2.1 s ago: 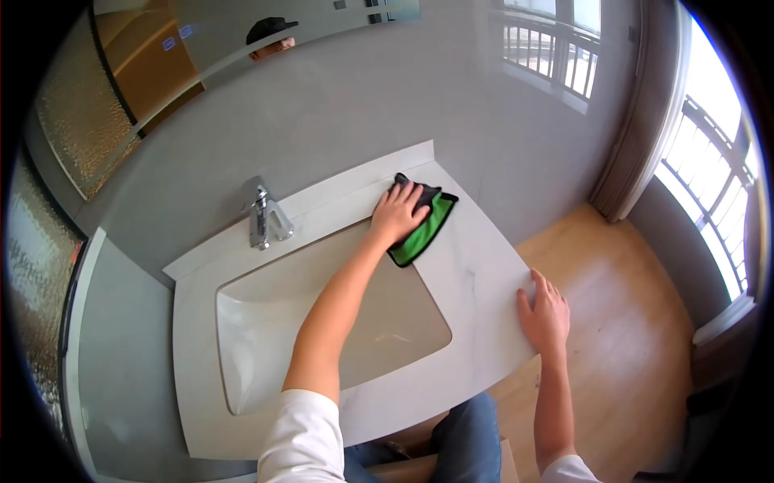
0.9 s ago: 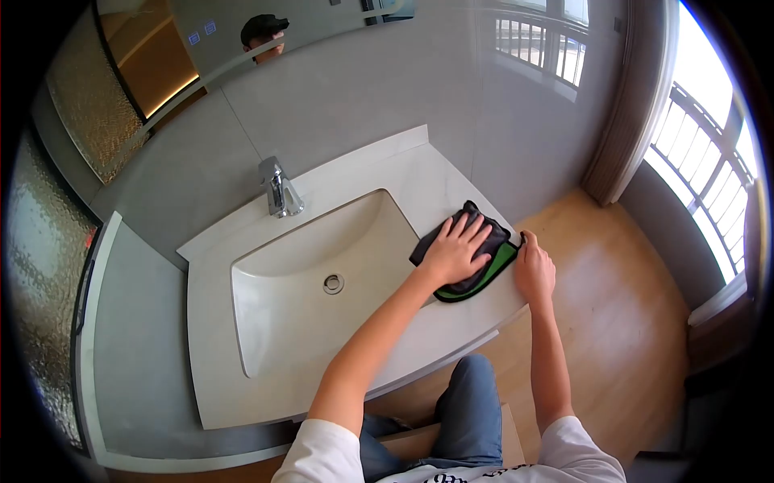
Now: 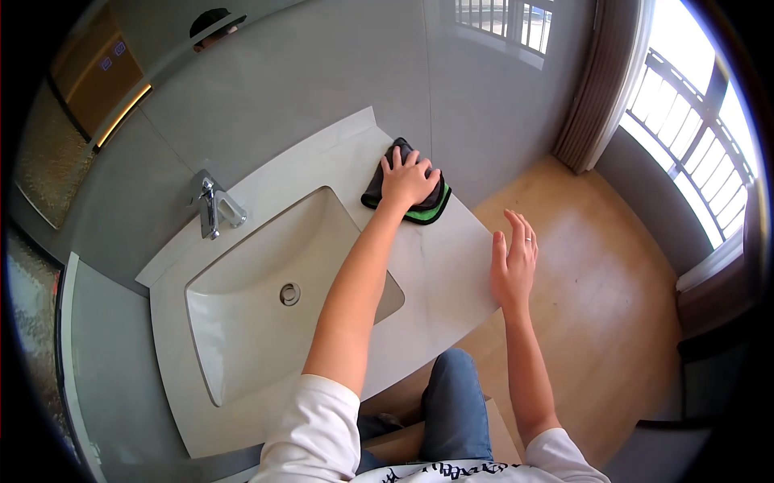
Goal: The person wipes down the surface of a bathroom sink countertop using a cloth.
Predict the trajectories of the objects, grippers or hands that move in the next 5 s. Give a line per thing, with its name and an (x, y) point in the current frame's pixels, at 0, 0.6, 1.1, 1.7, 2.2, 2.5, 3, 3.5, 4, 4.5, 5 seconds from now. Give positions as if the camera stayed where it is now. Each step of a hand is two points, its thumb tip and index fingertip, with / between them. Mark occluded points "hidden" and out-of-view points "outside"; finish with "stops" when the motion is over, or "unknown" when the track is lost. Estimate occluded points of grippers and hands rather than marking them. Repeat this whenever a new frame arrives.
black and green cleaning cloth: (408, 185) (455, 292) (427, 245) (481, 262) (482, 282) (483, 285) (472, 253) (481, 317) (459, 295) (436, 300) (396, 358)
left hand: (436, 172)/(425, 166) (491, 312)/(502, 274) (457, 235)/(440, 204) (518, 262)/(511, 252) (491, 315)/(515, 281) (425, 357)/(413, 321) (389, 360)/(368, 331) (362, 380)/(343, 359) (297, 394)/(278, 381) stops
right hand: (498, 235)/(508, 216) (531, 232)/(529, 216) (546, 256)/(540, 239) (551, 258)/(535, 236) (527, 271)/(527, 251) (463, 273)/(503, 247) (464, 220)/(480, 224) (462, 317)/(470, 291) (416, 280)/(435, 238) (397, 296)/(424, 257) (370, 361)/(377, 326)

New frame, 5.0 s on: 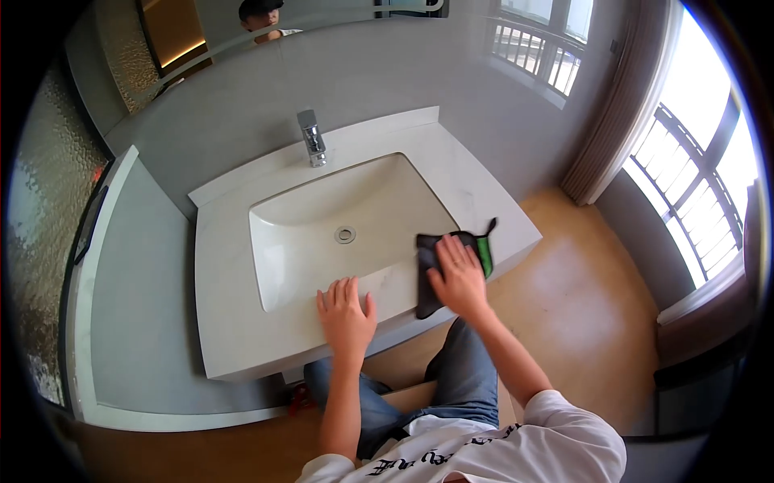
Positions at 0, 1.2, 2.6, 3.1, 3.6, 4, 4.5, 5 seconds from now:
black and green cleaning cloth: (452, 269) (491, 215) (458, 173) (488, 253) (471, 186) (469, 179) (433, 273) (476, 252)
left hand: (366, 294)/(354, 279) (319, 304)/(305, 291) (319, 307)/(312, 296) stops
right hand: (432, 271)/(443, 243) (478, 198)/(496, 183) (429, 173)/(447, 150) (457, 267)/(474, 234) (444, 179)/(467, 160) (443, 175)/(463, 156) (405, 287)/(409, 256) (459, 254)/(462, 232)

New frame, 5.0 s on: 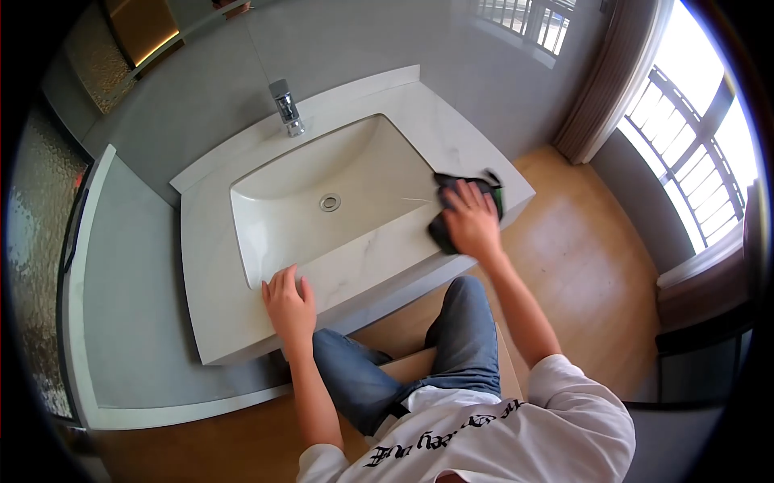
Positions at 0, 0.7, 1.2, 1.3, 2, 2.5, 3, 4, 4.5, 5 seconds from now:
black and green cleaning cloth: (466, 211) (333, 278) (384, 247) (387, 252) (294, 300) (351, 269) (253, 319) (281, 308) (227, 320) (245, 324)
left hand: (301, 280)/(294, 269) (285, 285)/(281, 270) (399, 273)/(384, 247) (427, 267)/(407, 238) (310, 293)/(283, 269) (415, 253)/(375, 225) (271, 308)/(250, 291) (306, 304)/(276, 286) (237, 293)/(210, 286) (278, 322)/(253, 302)
right hand: (447, 214)/(449, 191) (309, 300)/(301, 271) (398, 226)/(387, 217) (427, 198)/(420, 188) (439, 188)/(441, 175) (430, 192)/(434, 179) stops

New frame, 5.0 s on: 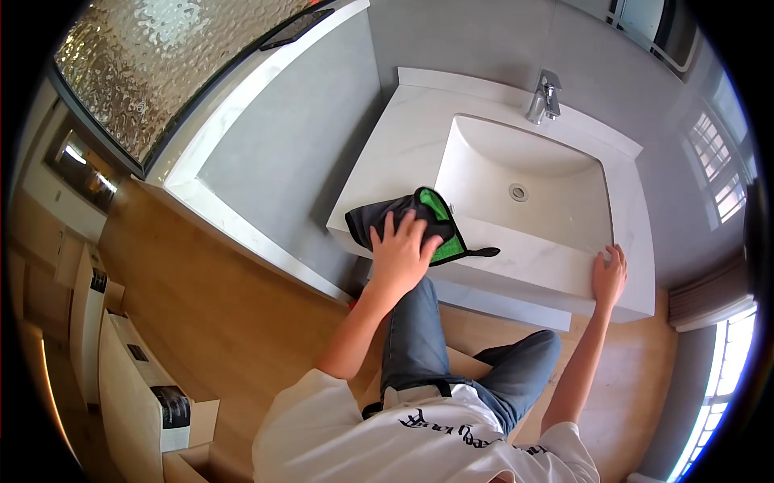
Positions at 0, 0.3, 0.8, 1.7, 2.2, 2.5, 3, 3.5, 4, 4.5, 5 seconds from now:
black and green cleaning cloth: (408, 227) (407, 226) (386, 186) (416, 137) (418, 149) (400, 206) (411, 120) (420, 102) (513, 124) (503, 121) (555, 142)
left hand: (440, 249)/(431, 216) (419, 222)/(387, 199) (401, 182)/(383, 154) (443, 137)/(419, 114) (442, 150)/(421, 126) (422, 215)/(404, 179) (432, 118)/(406, 101) (439, 96)/(408, 85) (530, 124)/(517, 108) (515, 117)/(506, 108) (564, 141)/(558, 130)
right hand: (602, 256)/(609, 248) (603, 256)/(609, 249) (603, 256)/(609, 250) (603, 258)/(609, 251) (603, 258)/(609, 250) (603, 258)/(609, 250) (604, 259)/(609, 251) (602, 260)/(608, 248) (601, 259)/(611, 246) (600, 258)/(611, 248) (641, 277)/(654, 267)

